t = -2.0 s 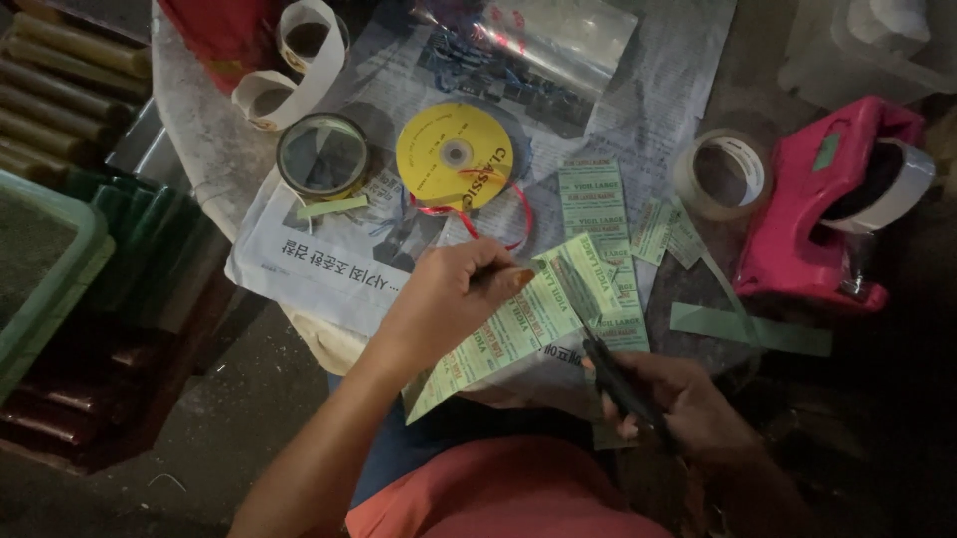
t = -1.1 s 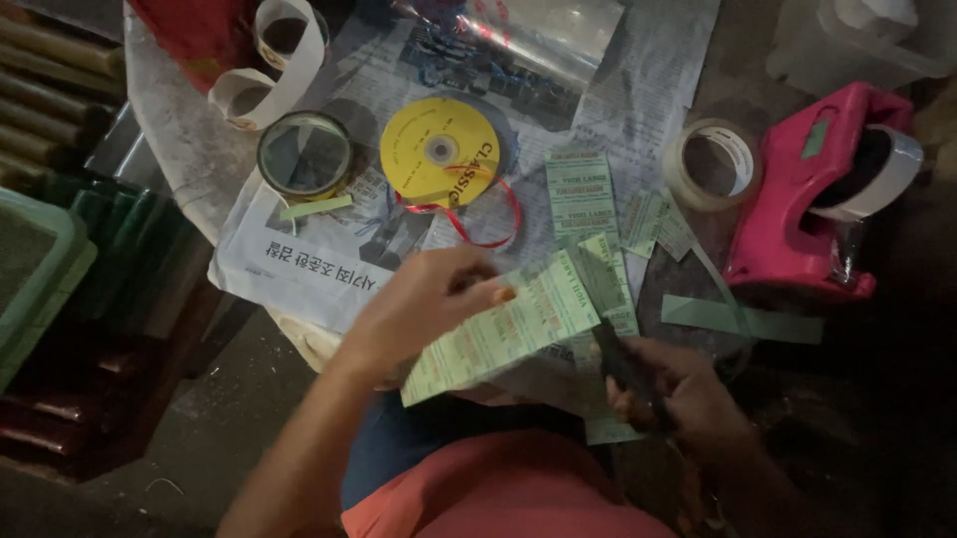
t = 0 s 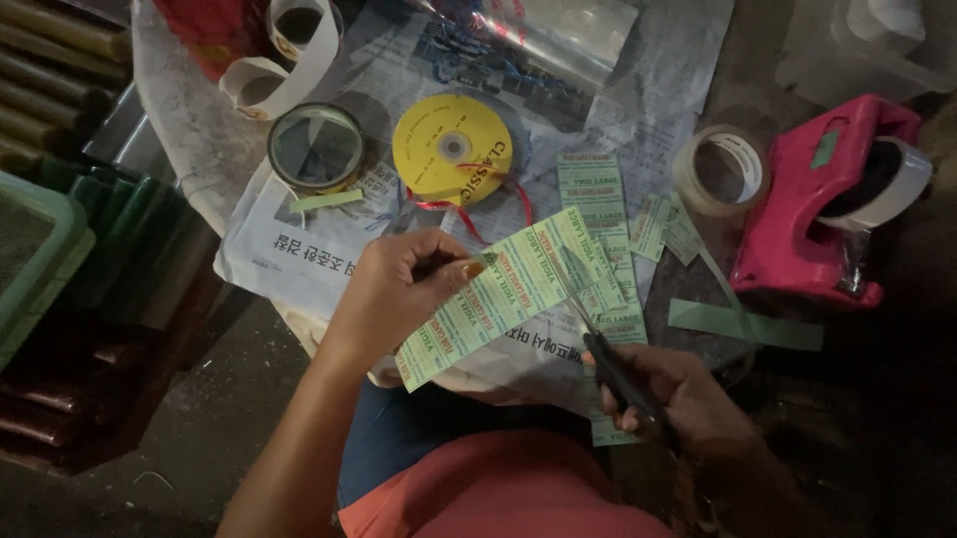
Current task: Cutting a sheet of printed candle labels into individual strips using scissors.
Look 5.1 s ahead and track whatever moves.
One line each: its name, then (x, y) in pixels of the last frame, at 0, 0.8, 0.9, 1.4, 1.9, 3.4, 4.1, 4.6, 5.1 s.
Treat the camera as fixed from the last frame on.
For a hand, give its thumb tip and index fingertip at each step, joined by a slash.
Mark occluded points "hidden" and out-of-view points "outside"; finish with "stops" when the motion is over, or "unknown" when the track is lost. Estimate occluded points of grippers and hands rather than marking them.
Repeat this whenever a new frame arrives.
green printed label strip: (496, 297) (497, 297) (497, 301) (507, 315) (497, 332) (506, 316) (527, 316) (499, 267) (515, 281)
left hand: (479, 265)/(472, 275) (480, 268)/(476, 276) (480, 270)/(476, 277) (493, 286)/(490, 293) (505, 291)/(498, 304) (508, 274)/(496, 288) (512, 303)/(507, 286) (453, 269)/(453, 248) (477, 281)/(475, 259)
right hand: (612, 388)/(584, 366) (615, 419)/(588, 362) (614, 423)/(588, 362) (611, 419)/(589, 360) (607, 415)/(589, 354) (598, 428)/(573, 364) (606, 409)/(590, 355) (622, 408)/(596, 373) (610, 395)/(579, 369)

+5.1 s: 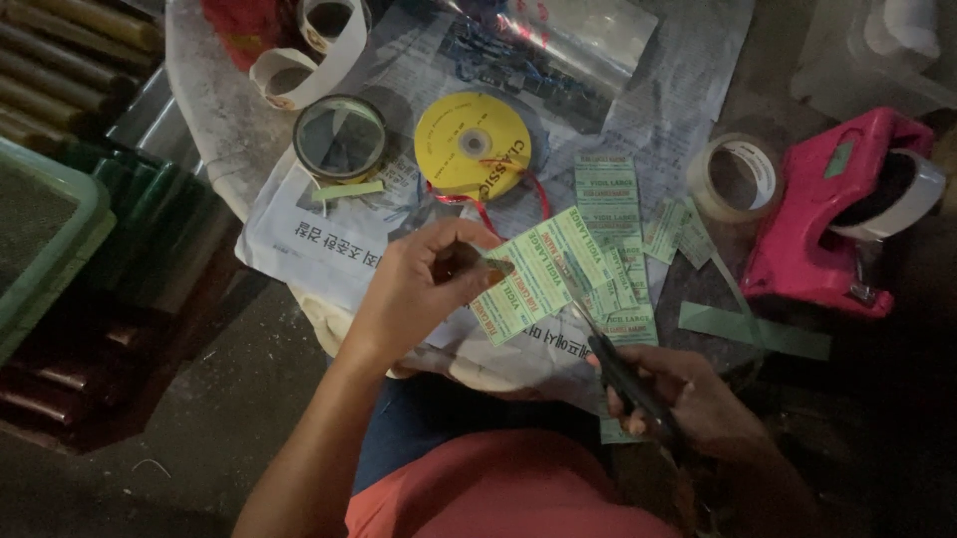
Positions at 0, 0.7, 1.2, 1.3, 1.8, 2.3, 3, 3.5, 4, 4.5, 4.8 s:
black-handled scissors: (612, 362) (612, 359) (615, 356) (615, 355) (615, 371) (598, 368) (598, 362) (604, 354) (692, 343) (708, 361) (701, 359)
green printed label strip: (535, 273) (546, 284) (559, 303) (559, 303) (523, 262) (534, 272) (544, 287) (553, 305) (573, 250) hidden hidden
left hand: (498, 272)/(497, 250) (513, 280)/(511, 259) (529, 296)/(527, 276) (531, 297)/(529, 277) (498, 254)/(490, 223) (511, 262)/(501, 229) (531, 276)/(518, 242) (548, 279)/(535, 237) (564, 280)/(558, 253) (591, 303)/(628, 232) (588, 300)/(608, 234)
right hand: (621, 393)/(590, 367) (622, 422)/(595, 359) (618, 416)/(596, 357) (616, 406)/(595, 354) (627, 412)/(598, 377) (606, 422)/(581, 369) (605, 419)/(580, 362) (602, 408)/(585, 354) (684, 403)/(681, 348) (694, 409)/(693, 389) (688, 411)/(689, 387)

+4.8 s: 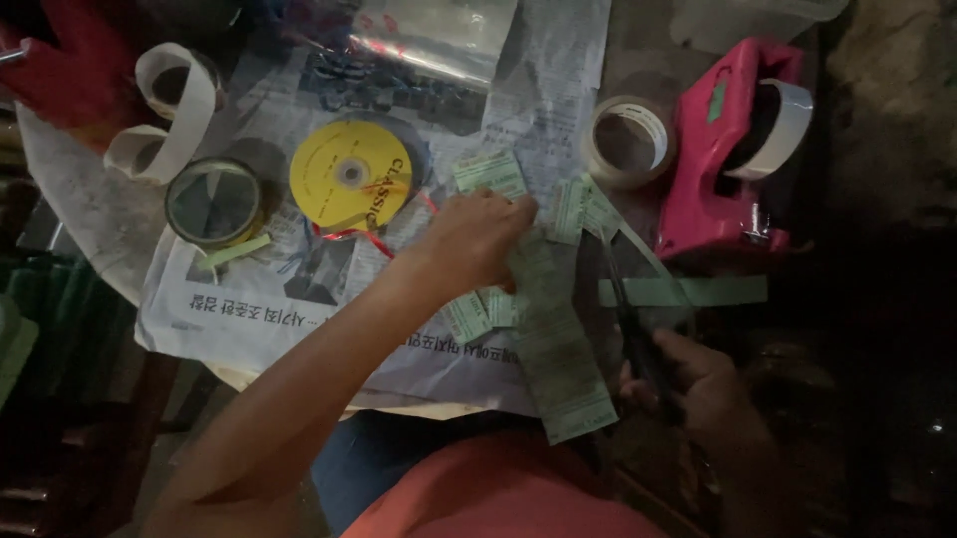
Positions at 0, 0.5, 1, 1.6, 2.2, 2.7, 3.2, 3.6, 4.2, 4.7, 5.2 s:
black-handled scissors: (632, 332) (641, 335) (658, 338) (625, 338) (665, 344) (667, 343) (669, 341) (742, 322) (593, 360) (569, 334) (560, 327)
green printed label strip: (538, 294) (534, 298) (534, 298) (534, 298) (534, 298) (531, 295) (530, 302) (634, 261) (360, 276) (372, 300) (368, 308)
bunch of cut green labels: (480, 311) (480, 311) (480, 311) (453, 296) (574, 213) (587, 225) stops
left hand: (511, 298)/(516, 228) (505, 253)/(518, 226) (519, 228)/(521, 200) (443, 321)/(450, 277) (570, 219)/(538, 205) (545, 299)/(579, 286) (566, 305)/(586, 307) (420, 141)/(412, 125) (377, 225)/(376, 242) (391, 253)/(385, 273) (396, 256)/(391, 268)
right hand: (627, 388)/(628, 362) (641, 372)/(629, 340) (642, 389)/(645, 364) (615, 398)/(610, 342) (671, 360)/(646, 339) (648, 400)/(650, 334) (657, 398)/(654, 341) (735, 337)/(697, 332) (603, 413)/(584, 363) (579, 386)/(557, 338) (569, 385)/(546, 328)

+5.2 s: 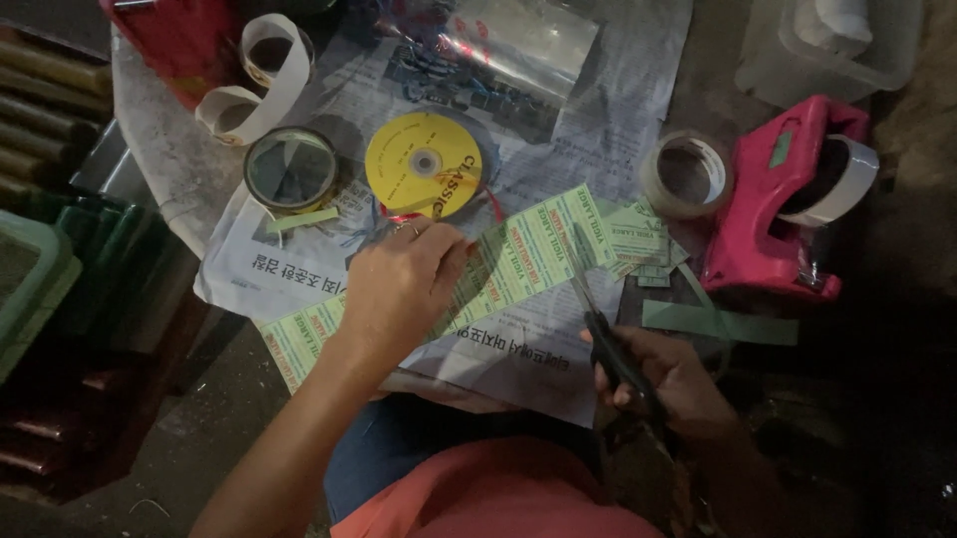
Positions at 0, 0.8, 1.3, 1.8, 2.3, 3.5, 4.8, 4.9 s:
black-handled scissors: (603, 336) (609, 339) (610, 344) (635, 333) (660, 308) (621, 338) (653, 320) (648, 311)
green printed label strip: (434, 288) (441, 292) (446, 295) (486, 300) (515, 274) (491, 268) (532, 278) (527, 274)
left hand: (463, 243)/(454, 255) (472, 251)/(465, 257) (483, 258)/(467, 270) (522, 257)/(512, 270) (563, 225)/(552, 237) (542, 218)/(532, 228) (527, 249)/(521, 242) (519, 244)/(514, 238)
right hand: (609, 393)/(585, 337) (620, 398)/(593, 341) (612, 402)/(598, 348) (628, 390)/(619, 348) (650, 355)/(647, 326) (619, 391)/(615, 339) (639, 360)/(640, 331) (638, 351)/(643, 322)

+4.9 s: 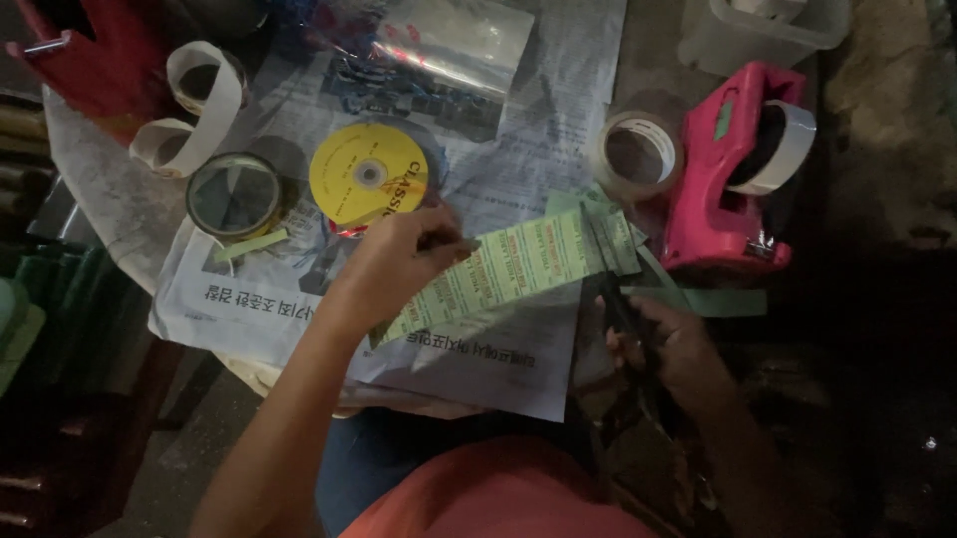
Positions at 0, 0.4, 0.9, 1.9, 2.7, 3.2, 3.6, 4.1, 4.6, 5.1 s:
black-handled scissors: (615, 299) (609, 342) (590, 321) (622, 310) (585, 330) (588, 323) (592, 316) (602, 322) (628, 299) (592, 325)
green printed label strip: (478, 278) (460, 254) (472, 271) (517, 279) (480, 255) (484, 259) (502, 272) (513, 286) (527, 255) (499, 241)
left hand: (469, 248)/(466, 242) (433, 232)/(434, 211) (429, 254)/(442, 228) (492, 250)/(505, 230) (473, 224)/(471, 201) (464, 234)/(473, 208) (477, 243)/(492, 217) (497, 253)/(513, 226) (480, 252)/(489, 220) (460, 243)/(464, 216)
right hand: (608, 340)/(612, 310) (615, 355)/(600, 338) (595, 377)/(585, 324) (619, 352)/(613, 314) (591, 389)/(581, 335) (592, 380)/(582, 325) (594, 374)/(585, 321) (593, 370)/(587, 324) (618, 347)/(624, 302) (596, 364)/(589, 328)

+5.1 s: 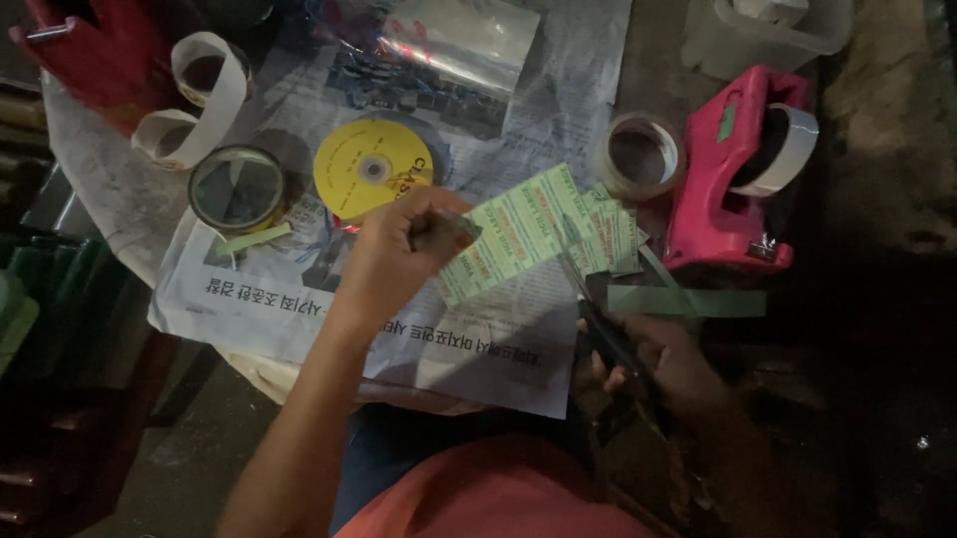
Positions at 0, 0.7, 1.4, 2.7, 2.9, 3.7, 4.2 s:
black-handled scissors: (595, 321) (595, 315) (623, 313) (625, 319) (596, 332) (600, 321) (625, 315)
green printed label strip: (507, 235) (514, 242) (561, 257) (521, 227) (518, 235) (542, 238) (579, 246)
left hand: (467, 236)/(472, 209) (470, 247)/(479, 215) (514, 251)/(529, 226) (490, 217)/(503, 191) (490, 224)/(496, 197) (512, 233)/(522, 202) (554, 231)/(565, 207)
right hand: (599, 360)/(592, 324) (600, 368)/(590, 321) (613, 363)/(611, 320) (633, 343)/(615, 314) (601, 367)/(591, 321) (600, 374)/(591, 329) (622, 369)/(616, 319)

